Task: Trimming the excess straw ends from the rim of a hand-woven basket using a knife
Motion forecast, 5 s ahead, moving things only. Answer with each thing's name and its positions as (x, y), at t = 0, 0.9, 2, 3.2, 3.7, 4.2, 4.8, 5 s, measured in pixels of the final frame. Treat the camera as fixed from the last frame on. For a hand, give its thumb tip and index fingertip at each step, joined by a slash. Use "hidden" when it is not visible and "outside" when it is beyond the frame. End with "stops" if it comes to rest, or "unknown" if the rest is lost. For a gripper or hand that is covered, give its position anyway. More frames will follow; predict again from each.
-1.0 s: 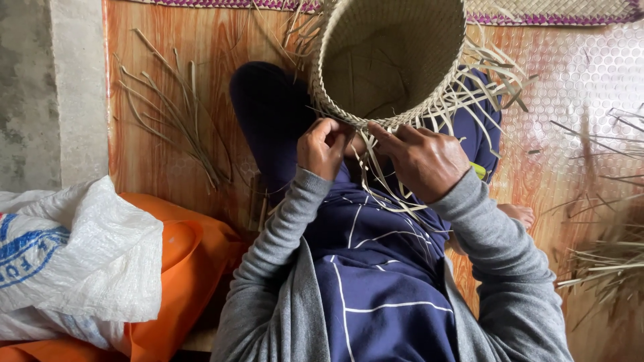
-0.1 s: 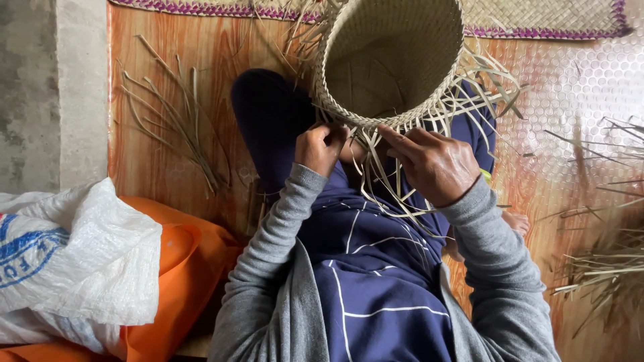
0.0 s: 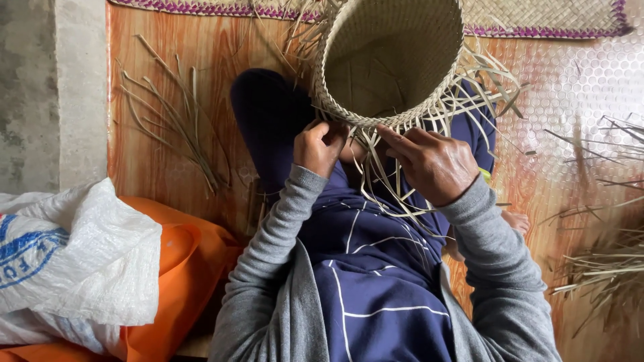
woven straw basket: (390, 60) (391, 57) (365, 49) (365, 49) (378, 57) (376, 60) (379, 64) (382, 65)
knife with yellow-green handle: (372, 130) (371, 126) (409, 110) (384, 131) (365, 140) stops
left hand: (348, 132)/(339, 138) (350, 125)/(343, 135) (192, 168)/(189, 164) (309, 125)/(306, 125) (344, 136)/(341, 138) (337, 141)/(335, 142) stops
right hand: (390, 151)/(381, 129) (392, 148)/(382, 127) (432, 153)/(429, 119) (408, 161)/(403, 146) (396, 161)/(382, 147) (400, 161)/(378, 143) stops

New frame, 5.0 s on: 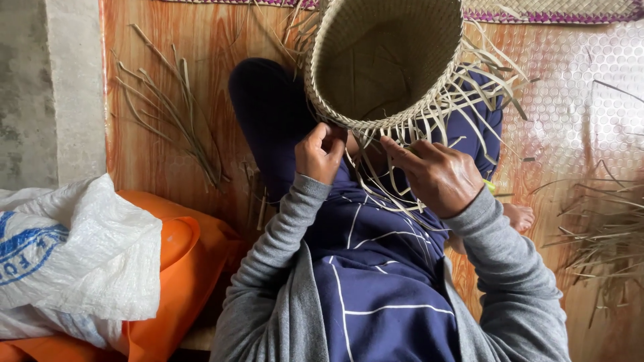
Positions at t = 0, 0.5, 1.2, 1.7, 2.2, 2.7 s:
right hand: (402, 159)/(383, 142) (398, 157)/(381, 140) (399, 159)/(383, 140) (391, 158)/(378, 144) (386, 157)/(376, 141) (406, 159)/(376, 132)

